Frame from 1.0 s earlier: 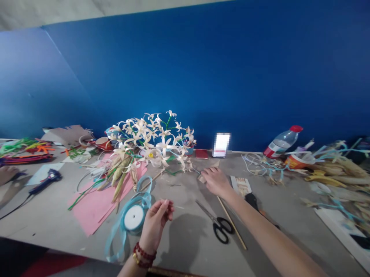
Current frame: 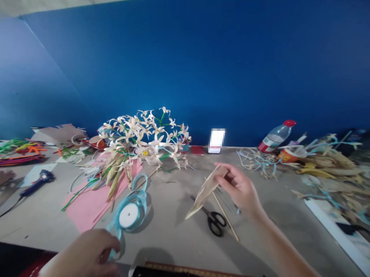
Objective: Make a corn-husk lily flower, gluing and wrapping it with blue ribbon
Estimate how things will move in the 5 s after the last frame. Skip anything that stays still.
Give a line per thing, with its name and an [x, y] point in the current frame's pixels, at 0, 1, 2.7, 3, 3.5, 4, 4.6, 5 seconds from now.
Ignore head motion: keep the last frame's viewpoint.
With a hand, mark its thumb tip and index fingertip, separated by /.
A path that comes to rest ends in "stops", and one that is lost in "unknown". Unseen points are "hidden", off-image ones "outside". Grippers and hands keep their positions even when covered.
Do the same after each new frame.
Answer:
wide dried corn husk: [206, 191] [192, 199] [127, 178] stops
thin corn husk strip: hidden hidden [219, 197] [205, 195] [202, 199] [186, 200] [207, 197] [209, 202]
left hand: [119, 258]/[117, 250] [195, 210]/[196, 206] [132, 184]/[127, 184] [192, 220]/[190, 214] [194, 213]/[191, 217] [188, 218]/[183, 217] [189, 218]/[191, 221] [193, 216]/[191, 223]
right hand: [217, 175]/[214, 165] [197, 217]/[203, 220] [217, 202]/[218, 208] [195, 209]/[198, 215] [211, 201]/[210, 208] [194, 204]/[188, 202] [195, 211]/[196, 215] [199, 211]/[195, 213]

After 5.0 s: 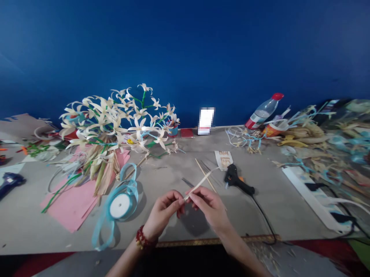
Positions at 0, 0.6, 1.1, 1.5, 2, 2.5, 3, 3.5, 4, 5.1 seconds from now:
thin corn husk strip: [200, 183] [190, 174] [193, 171] [196, 176] [201, 185] [188, 187] [183, 206] [195, 185] [177, 201] [176, 203]
wooden stick: [210, 182] [208, 179] [205, 183] [186, 198] [188, 201] [183, 207] [192, 214] [183, 204] [188, 214] [189, 217]
left hand: [184, 199]/[183, 206] [176, 192]/[177, 194] [179, 191]/[178, 198] [184, 198]/[183, 203] [181, 201]/[180, 210] [178, 205]/[178, 213] [178, 204]/[175, 212] [180, 202]/[178, 209] [180, 208]/[179, 214] [183, 209]/[180, 215]
right hand: [190, 194]/[187, 196] [211, 180]/[211, 182] [207, 187]/[208, 188] [186, 196]/[189, 207] [182, 197]/[184, 211] [181, 200]/[185, 223] [189, 202]/[195, 225] [181, 205]/[182, 216] [184, 201]/[193, 226] [186, 204]/[197, 227]

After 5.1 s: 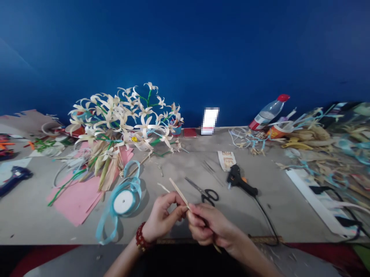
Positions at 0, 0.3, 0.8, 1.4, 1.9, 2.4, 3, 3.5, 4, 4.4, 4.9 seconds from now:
thin corn husk strip: [180, 201] [186, 191] [183, 188] [187, 186] [190, 192] [186, 204] [189, 202] [188, 195] [181, 185] [182, 181] [178, 176]
wooden stick: [194, 214] [191, 204] [190, 204] [190, 208] [192, 205] [197, 211] [207, 212] [215, 209] [238, 181] [203, 201] [191, 198]
left hand: [187, 206]/[183, 212] [187, 203]/[185, 207] [184, 204]/[183, 210] [183, 204]/[181, 209] [179, 202]/[178, 207] [176, 201]/[175, 205] [174, 198]/[172, 203] [167, 193]/[164, 199] [170, 191]/[170, 194] [171, 190]/[172, 192] [171, 189]/[172, 191]
right hand: [191, 201]/[200, 224] [187, 203]/[188, 218] [185, 203]/[192, 221] [188, 203]/[195, 224] [190, 201]/[196, 223] [193, 202]/[205, 224] [205, 200]/[216, 223] [215, 193]/[225, 215] [236, 179]/[228, 175] [201, 196]/[197, 211] [195, 198]/[197, 213]

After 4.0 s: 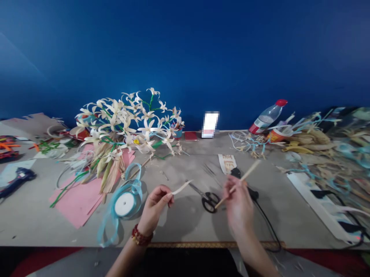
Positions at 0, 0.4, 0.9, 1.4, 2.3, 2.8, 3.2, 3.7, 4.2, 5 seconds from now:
thin corn husk strip: [182, 188] [183, 183] [179, 179] [191, 192] [187, 203] [182, 187] [179, 190] [182, 196] [183, 199] [181, 196]
wooden stick: [238, 184] [203, 204] [191, 201] [190, 205] [199, 211] [243, 204] [211, 178] [209, 183] stops
left hand: [171, 193]/[171, 196] [172, 192]/[173, 194] [172, 191]/[173, 193] [183, 202]/[184, 205] [176, 195]/[176, 199] [166, 189]/[166, 192] [170, 196]/[169, 199] [174, 199]/[177, 197] [180, 198]/[180, 199] [180, 197]/[180, 203]
right hand: [236, 181]/[228, 178] [201, 198]/[198, 214] [195, 200]/[197, 215] [187, 199]/[189, 215] [197, 204]/[198, 228] [241, 194]/[238, 217] [213, 179]/[211, 172] [189, 198]/[189, 207] [196, 202]/[191, 205] [207, 209]/[207, 210]

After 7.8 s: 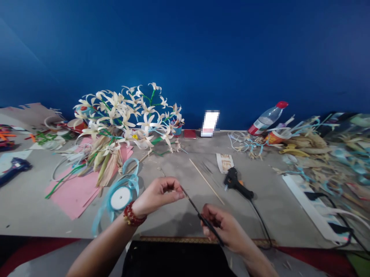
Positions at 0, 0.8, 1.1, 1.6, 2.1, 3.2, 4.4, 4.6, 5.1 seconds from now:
thin corn husk strip: [182, 192] [187, 190] [187, 190] [193, 200] [193, 196] [184, 180] [186, 178] [187, 179] [159, 163]
black-handled scissors: [199, 215] [198, 211] [199, 211] [213, 196] [215, 192] [196, 214] [197, 214] [197, 213] [202, 203]
left hand: [185, 194]/[180, 197] [184, 189]/[183, 193] [184, 189]/[183, 193] [191, 198]/[187, 200] [182, 188]/[184, 189] [186, 192]/[186, 200] stops
right hand: [197, 229]/[208, 225] [199, 221]/[201, 220] [197, 221]/[202, 221] [199, 209]/[203, 199] [199, 201]/[204, 196] [196, 224]/[200, 225] [193, 221]/[201, 223] [193, 220]/[202, 223] [197, 208]/[204, 211]

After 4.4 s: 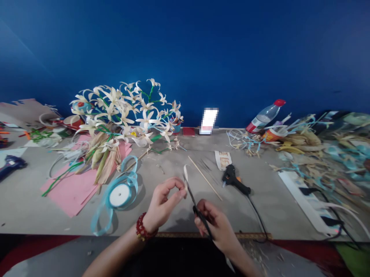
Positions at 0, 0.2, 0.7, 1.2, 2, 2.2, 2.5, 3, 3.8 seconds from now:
thin corn husk strip: [186, 174] [187, 175] [159, 160] stops
black-handled scissors: [197, 209] [197, 208] [202, 199] [201, 187] [196, 207] stops
small corn husk petal: hidden hidden [186, 189] [187, 200] [178, 185] [179, 185] [178, 185] [178, 184] [181, 191]
left hand: [185, 190]/[184, 197] [185, 189]/[184, 197] [185, 191]/[184, 198] [186, 194]/[183, 199] [180, 186]/[178, 187] [181, 186]/[178, 187] [180, 186]/[177, 186] [179, 186]/[177, 187] [186, 194]/[182, 198]
right hand: [192, 216]/[201, 218] [193, 215]/[201, 218] [196, 204]/[203, 206] [187, 203]/[194, 192] [196, 222]/[199, 216] [193, 224]/[200, 215] [191, 223]/[200, 215] [192, 222]/[203, 217] [193, 223]/[205, 217]

